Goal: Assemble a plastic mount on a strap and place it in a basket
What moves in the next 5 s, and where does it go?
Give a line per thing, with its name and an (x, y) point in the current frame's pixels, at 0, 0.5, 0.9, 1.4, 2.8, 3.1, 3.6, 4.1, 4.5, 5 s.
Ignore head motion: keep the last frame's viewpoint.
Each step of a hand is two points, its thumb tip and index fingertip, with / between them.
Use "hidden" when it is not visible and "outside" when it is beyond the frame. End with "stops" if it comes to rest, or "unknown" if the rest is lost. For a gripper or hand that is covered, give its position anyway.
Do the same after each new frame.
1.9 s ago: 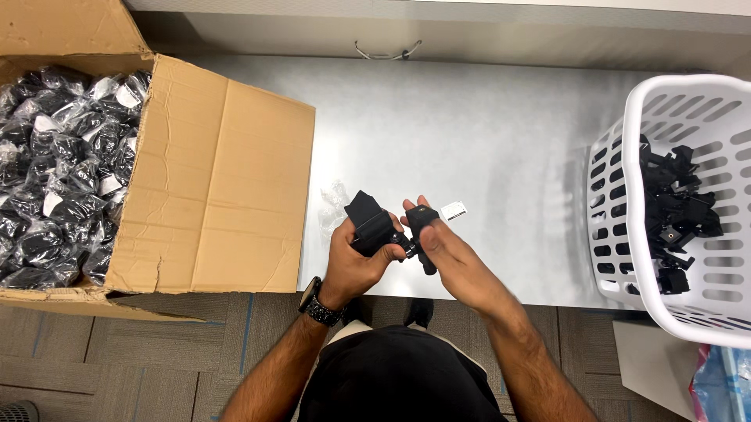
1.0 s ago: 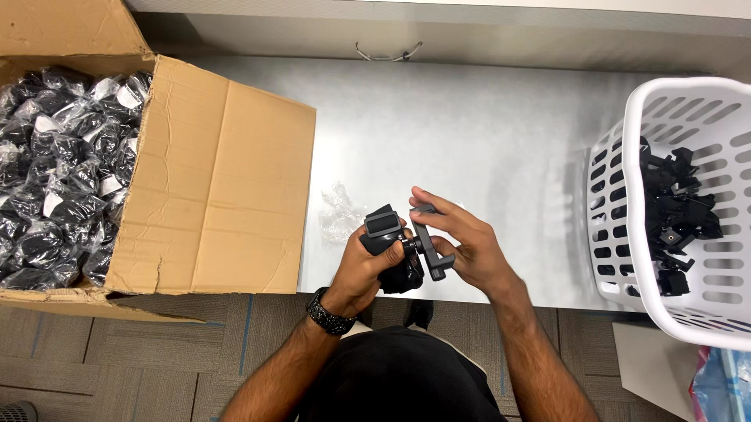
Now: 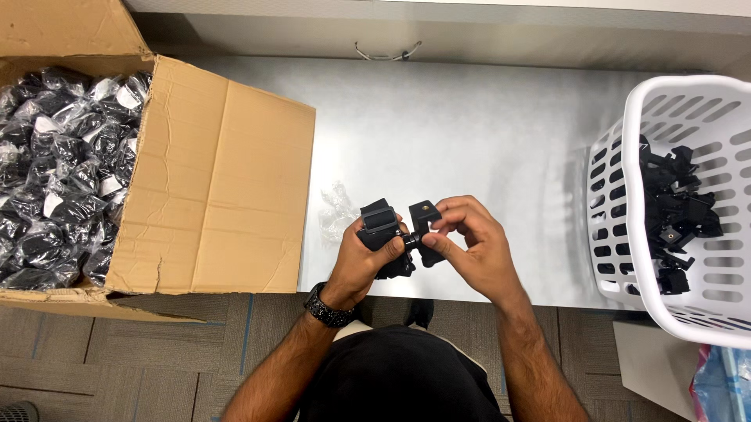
black elastic head strap: (381, 232) (385, 236) (373, 229) (393, 263) (380, 242) (380, 243) (382, 246) (392, 259) (396, 279) (388, 258)
black plastic phone clamp mount: (426, 230) (430, 239) (410, 220) (422, 239) (432, 257) (432, 258) (436, 256) (426, 235) (431, 221) (424, 243)
left hand: (408, 239)/(402, 220) (405, 238)/(403, 220) (391, 223)/(388, 212) (404, 235)/(410, 237) (410, 261)/(402, 240) (411, 264)/(402, 242) (416, 264)/(406, 242) (403, 239)/(405, 232) (400, 232)/(422, 246) (405, 244)/(410, 238)
right hand: (426, 237)/(434, 226) (424, 221)/(407, 226) (418, 267)/(425, 223) (414, 256)/(413, 221) (420, 219)/(417, 249) (418, 227)/(417, 259) (418, 236)/(416, 270) (429, 246)/(414, 240) (435, 237)/(432, 244) (417, 261)/(421, 251)

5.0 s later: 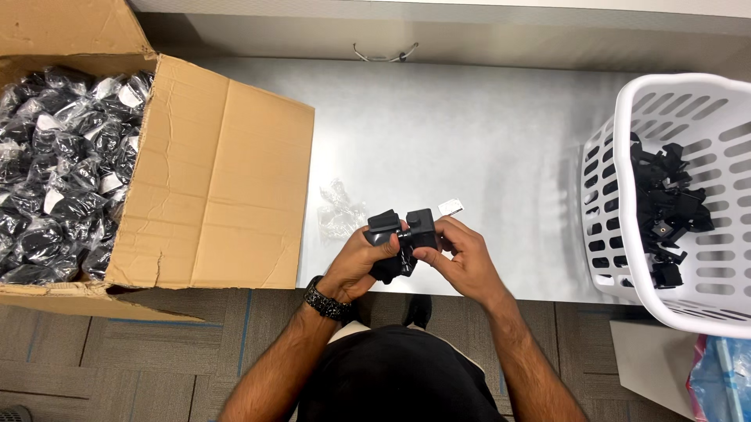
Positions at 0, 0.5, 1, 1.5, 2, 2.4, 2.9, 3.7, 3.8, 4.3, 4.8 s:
black elastic head strap: (387, 246) (374, 223) (392, 264) (381, 234) (382, 227) (393, 250) (393, 266) (406, 273) (405, 271) (408, 270) (412, 228)
black plastic phone clamp mount: (422, 231) (414, 231) (426, 247) (426, 248) (429, 257) (408, 211) (386, 196) (400, 212) (404, 212) (406, 212) (458, 182)
left hand: (403, 231)/(409, 227) (408, 245)/(398, 222) (407, 237)/(411, 244) (413, 260)/(405, 234) (414, 256)/(410, 236) (398, 218)/(404, 217) (391, 230)/(389, 239) (395, 226)/(406, 255) (395, 226)/(407, 251) (397, 226)/(409, 252) (402, 260)/(410, 246)
right hand: (415, 248)/(419, 239) (421, 239)/(418, 261) (417, 255)/(415, 231) (416, 241)/(415, 262) (416, 237)/(419, 264) (451, 217)/(440, 245) (426, 229)/(427, 218) (418, 237)/(414, 206) (423, 233)/(416, 212) (425, 231)/(421, 212) (463, 210)/(463, 191)

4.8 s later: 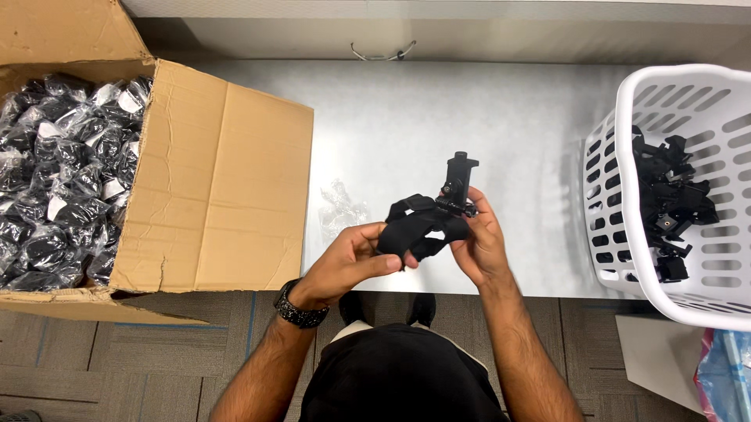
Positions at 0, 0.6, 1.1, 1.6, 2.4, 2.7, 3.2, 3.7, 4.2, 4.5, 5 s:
black elastic head strap: (413, 229) (410, 224) (400, 209) (408, 188) (378, 191) (364, 205) (364, 201) (349, 195) (351, 204) (389, 195) (392, 194)
black plastic phone clamp mount: (459, 182) (443, 205) (429, 215) (472, 187) (475, 193) (466, 202) (472, 204) (464, 197) (420, 213) (442, 193) (443, 197)
left hand: (403, 262)/(411, 247) (417, 280)/(420, 205) (397, 211)/(383, 161) (386, 221)/(398, 179) (360, 203)/(387, 231) (347, 203)/(386, 172) (332, 209)/(374, 166) (312, 191)/(346, 147) (395, 207)/(366, 123) (385, 208)/(377, 161) (410, 219)/(418, 177)
right hand: (463, 210)/(463, 191) (433, 223)/(428, 217) (434, 214)/(445, 192) (447, 201)/(476, 178) (452, 205)/(464, 185) (437, 210)/(450, 188) (445, 207)/(446, 184) (440, 201)/(427, 190) (406, 234)/(396, 218) (430, 208)/(420, 188) (429, 208)/(433, 189)

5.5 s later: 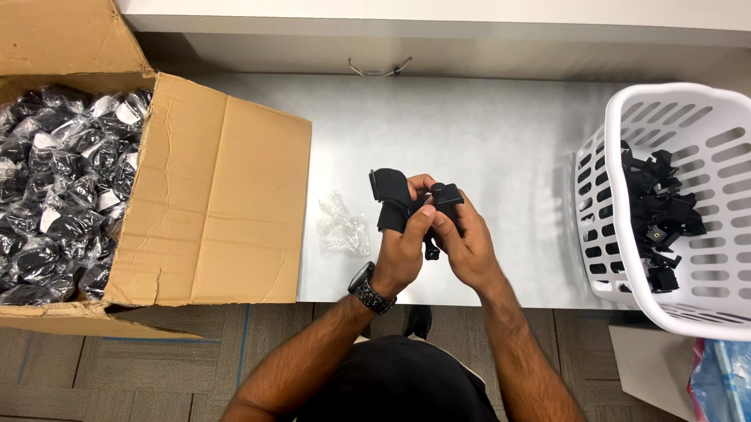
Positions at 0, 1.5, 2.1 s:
black elastic head strap: (394, 199) (483, 195) outside
black plastic phone clamp mount: (446, 203) (516, 229) outside
left hand: (432, 210)/(429, 203) (427, 284)/(446, 270) (472, 272)/(479, 274)
right hand: (438, 210)/(427, 207) (509, 223)/(505, 220) outside

